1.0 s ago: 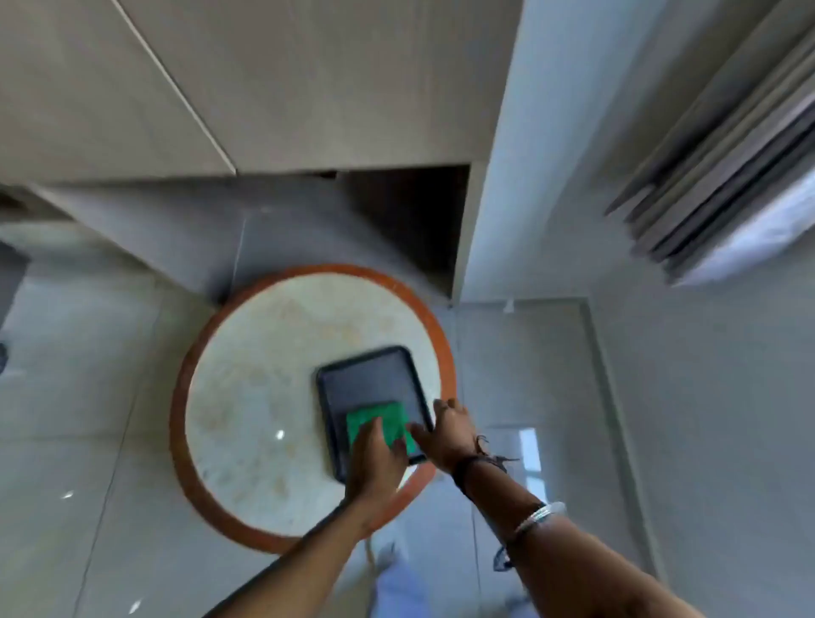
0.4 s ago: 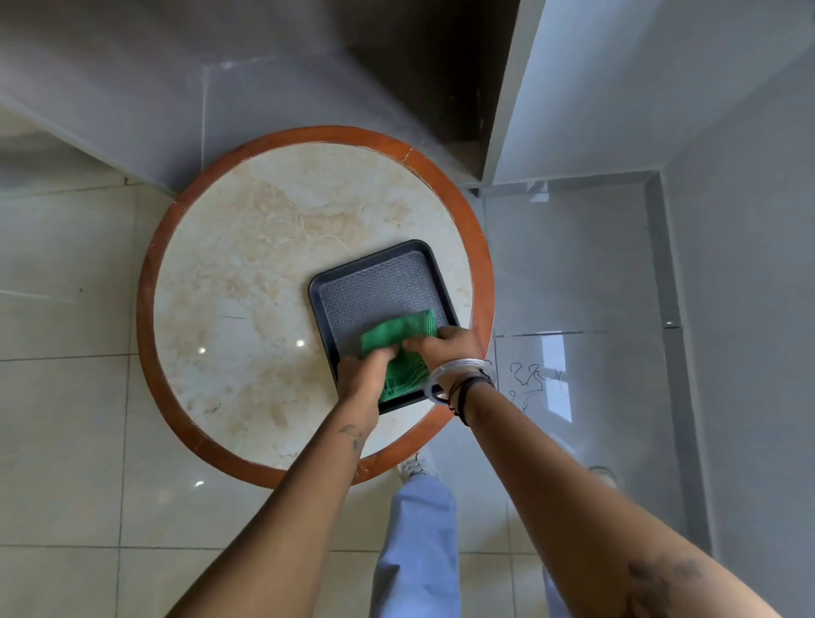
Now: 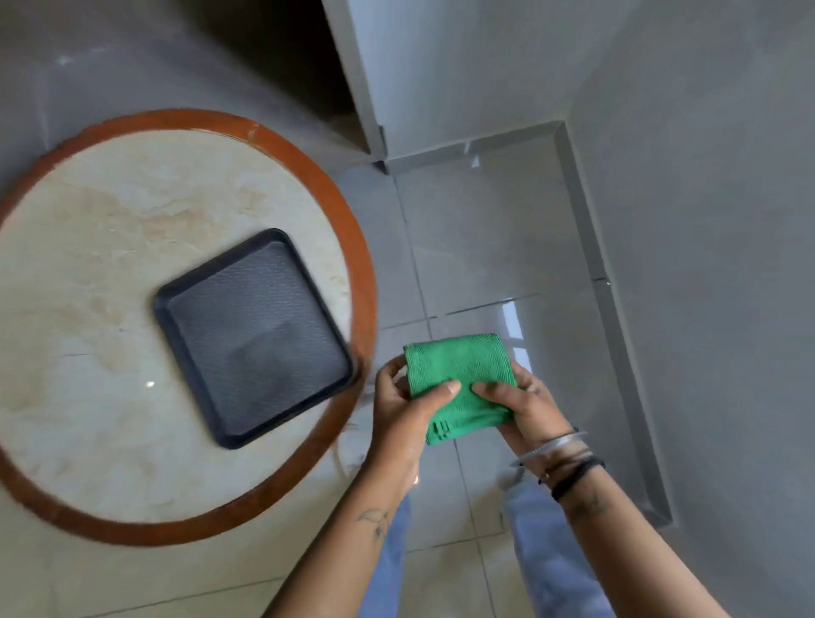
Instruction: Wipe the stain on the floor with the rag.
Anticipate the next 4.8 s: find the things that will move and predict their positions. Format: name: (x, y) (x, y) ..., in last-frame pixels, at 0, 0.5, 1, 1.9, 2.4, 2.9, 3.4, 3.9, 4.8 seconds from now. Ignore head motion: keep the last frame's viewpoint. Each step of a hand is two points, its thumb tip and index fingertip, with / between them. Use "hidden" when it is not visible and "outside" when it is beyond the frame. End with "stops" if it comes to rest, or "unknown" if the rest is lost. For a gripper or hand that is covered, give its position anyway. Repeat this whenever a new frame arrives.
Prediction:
folded green rag: (460, 384) (500, 364) (475, 396) (484, 387) (500, 341) (490, 331) (455, 354) (461, 352) (507, 378)
left hand: (453, 393)/(425, 368) (453, 395)/(435, 357) (435, 409)/(426, 353) (424, 401)/(426, 354) (428, 395)/(426, 354) (429, 403)/(425, 354) (429, 392)/(424, 352) (427, 390)/(424, 353) (461, 405)/(447, 382)
right hand: (474, 392)/(463, 367) (489, 388)/(493, 372) (470, 431)/(473, 401) (482, 403)/(489, 378) (481, 363)/(495, 343) (462, 361)/(475, 340) (451, 381)/(452, 357) (466, 387)/(464, 363) (510, 375)/(510, 381)

